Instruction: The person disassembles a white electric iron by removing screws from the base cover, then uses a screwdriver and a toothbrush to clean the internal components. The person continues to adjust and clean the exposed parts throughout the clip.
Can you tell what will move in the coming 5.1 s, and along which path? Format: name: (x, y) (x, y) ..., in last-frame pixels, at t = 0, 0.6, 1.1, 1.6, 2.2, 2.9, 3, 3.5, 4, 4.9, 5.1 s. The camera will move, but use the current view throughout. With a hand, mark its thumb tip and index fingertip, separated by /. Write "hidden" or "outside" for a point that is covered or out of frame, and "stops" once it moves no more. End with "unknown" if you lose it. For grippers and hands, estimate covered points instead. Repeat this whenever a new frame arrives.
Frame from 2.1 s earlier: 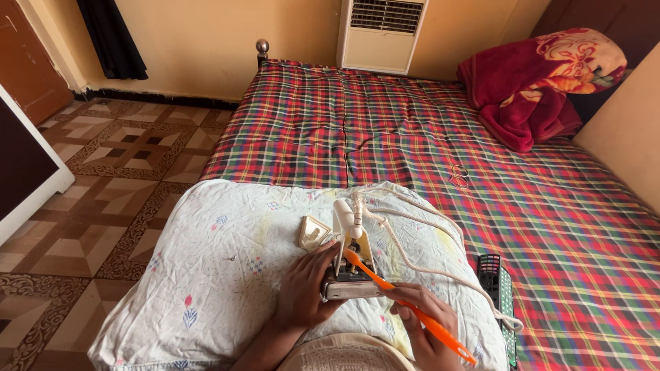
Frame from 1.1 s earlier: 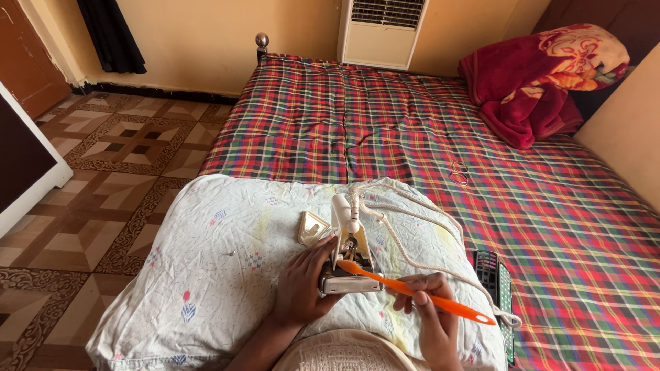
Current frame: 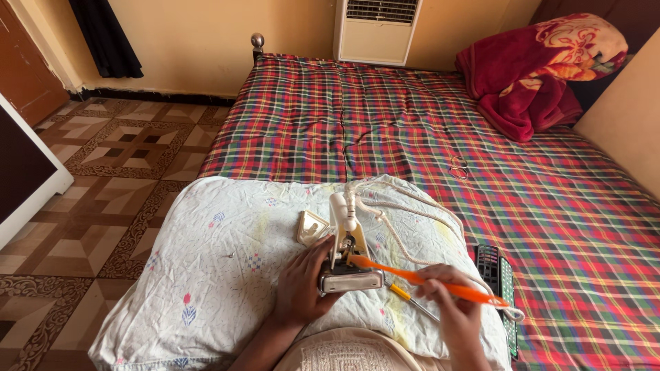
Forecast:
white electric iron: (349, 245) (350, 213) (349, 221) (343, 222) (348, 223) stops
orange toothbrush: (427, 280) (402, 234) (391, 226) (390, 230) (399, 243) (393, 273) (389, 268) (387, 271) (383, 276) (400, 287) (406, 284)
left hand: (347, 286)/(330, 237) (337, 245)/(339, 199) (345, 252)/(330, 207) (336, 248)/(329, 215) (345, 261)/(335, 217) (342, 262)/(337, 216) stops
right hand: (429, 284)/(425, 280) (406, 234)/(400, 234) (401, 216)/(395, 215) (399, 227)/(393, 223) (408, 242)/(402, 240) (389, 274)/(389, 264) (382, 268)/(384, 253) (373, 277)/(378, 253) (373, 280)/(375, 258) (398, 279)/(388, 269) (405, 276)/(395, 267)

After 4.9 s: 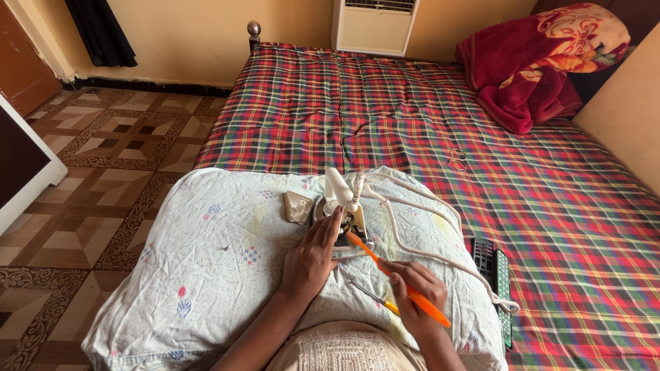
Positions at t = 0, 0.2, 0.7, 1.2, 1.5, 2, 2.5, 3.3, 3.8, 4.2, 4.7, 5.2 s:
orange toothbrush: (397, 279) (403, 277) (408, 278) (413, 277) (389, 286) (394, 271) (379, 240) stops
yellow and silver screwdriver: (390, 306) (390, 306) (390, 306) (390, 306) (390, 306) (390, 306) (381, 301) (380, 252) (371, 252) (366, 241) stops
right hand: (395, 271)/(385, 261) (402, 268)/(392, 259) (405, 269)/(397, 259) (409, 266)/(401, 257) (388, 282)/(379, 273) (393, 274)/(403, 246) (381, 307)/(372, 285) (400, 263)/(393, 254) (380, 266)/(375, 254) (375, 248)/(370, 242) (377, 245)/(373, 238) (377, 240)/(372, 233)

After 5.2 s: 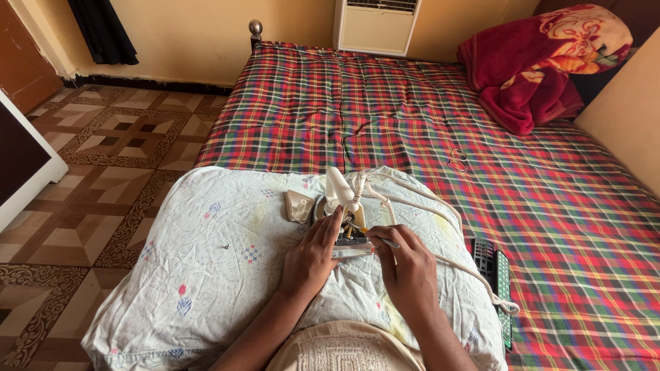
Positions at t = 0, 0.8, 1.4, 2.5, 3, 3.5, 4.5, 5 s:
yellow and silver screwdriver: (370, 234) (371, 239) (372, 240) (352, 245) (359, 251) stops
right hand: (378, 240)/(372, 233) (378, 248)/(373, 241) (381, 246)/(377, 241) (352, 260)/(349, 247) (362, 261)/(362, 252) (357, 257)/(357, 247) stops

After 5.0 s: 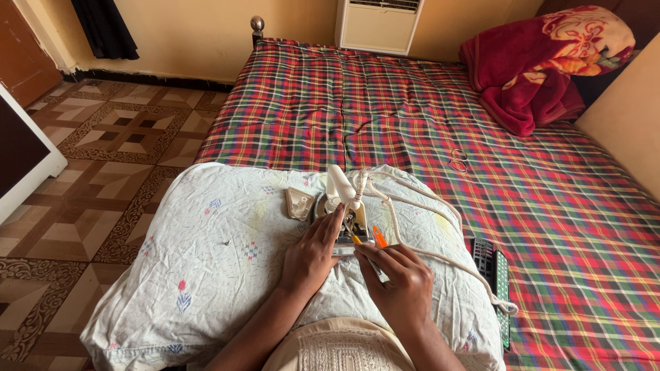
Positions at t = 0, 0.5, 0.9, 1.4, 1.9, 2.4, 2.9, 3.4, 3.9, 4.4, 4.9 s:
yellow and silver screwdriver: (359, 244) (361, 241) (362, 238) (362, 238) (376, 231) (368, 233) (371, 235) (368, 242) (368, 233) (372, 236) (371, 238)
right hand: (360, 254)/(360, 247) (363, 250)/(363, 243) (365, 245)/(362, 239) (367, 247)/(365, 242) (383, 233)/(383, 232) (373, 239)/(371, 235) (377, 241)/(374, 235) (372, 251)/(367, 242) (377, 240)/(372, 234) (382, 244)/(374, 238) (377, 246)/(372, 239)

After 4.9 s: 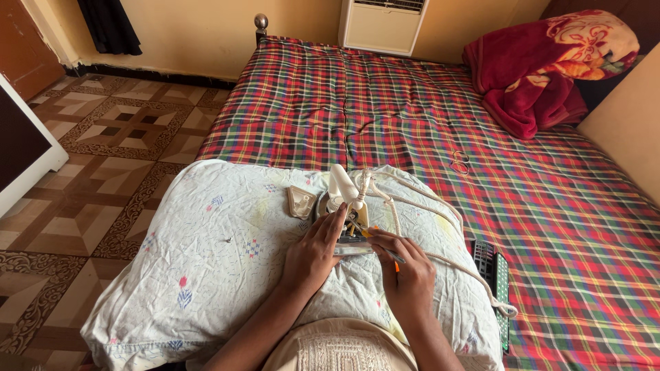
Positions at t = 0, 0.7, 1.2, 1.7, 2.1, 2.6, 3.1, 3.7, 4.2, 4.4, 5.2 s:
yellow and silver screwdriver: (372, 238) (379, 229) (382, 224) (427, 243) (373, 264) (360, 264) (358, 263) (367, 260) (362, 255) (360, 256) (358, 265)
left hand: (340, 256)/(341, 206) (345, 253)/(332, 212) (345, 254)/(334, 216) (352, 273)/(342, 214) (336, 210)/(342, 217) (338, 223)/(342, 218) stops
right hand: (378, 246)/(373, 239) (454, 229)/(447, 213) (376, 209)/(365, 208) (444, 247)/(446, 242) (379, 281)/(389, 282) (363, 286)/(364, 283) (362, 285)/(349, 279) (368, 284)/(360, 279) (366, 280)/(356, 274) (364, 279)/(353, 273) (364, 294)/(349, 287)

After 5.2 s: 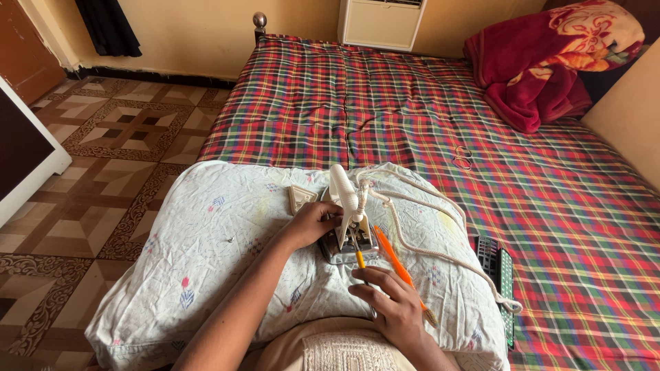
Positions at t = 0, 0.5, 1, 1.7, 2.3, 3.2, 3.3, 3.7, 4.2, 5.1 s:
yellow and silver screwdriver: (361, 264) (373, 253) (356, 249) (356, 249) (377, 251) (372, 261) (371, 261) (370, 256) (367, 255) (385, 253)
left hand: (342, 223)/(348, 214) (343, 221)/(348, 214) (342, 222)/(346, 215) (342, 223)/(347, 214) (344, 225)/(350, 216) (345, 225)/(350, 216) (344, 226)/(350, 217) (344, 225)/(350, 217) (344, 226)/(350, 218) (343, 256)/(343, 215)
right hand: (368, 292)/(352, 286) (376, 278)/(369, 268) (367, 287)/(345, 270) (366, 281)/(346, 269) (389, 269)/(379, 263) (374, 284)/(369, 280) (373, 286)/(368, 281) (373, 281)/(365, 275) (371, 280)/(363, 272) (396, 268)/(391, 263)

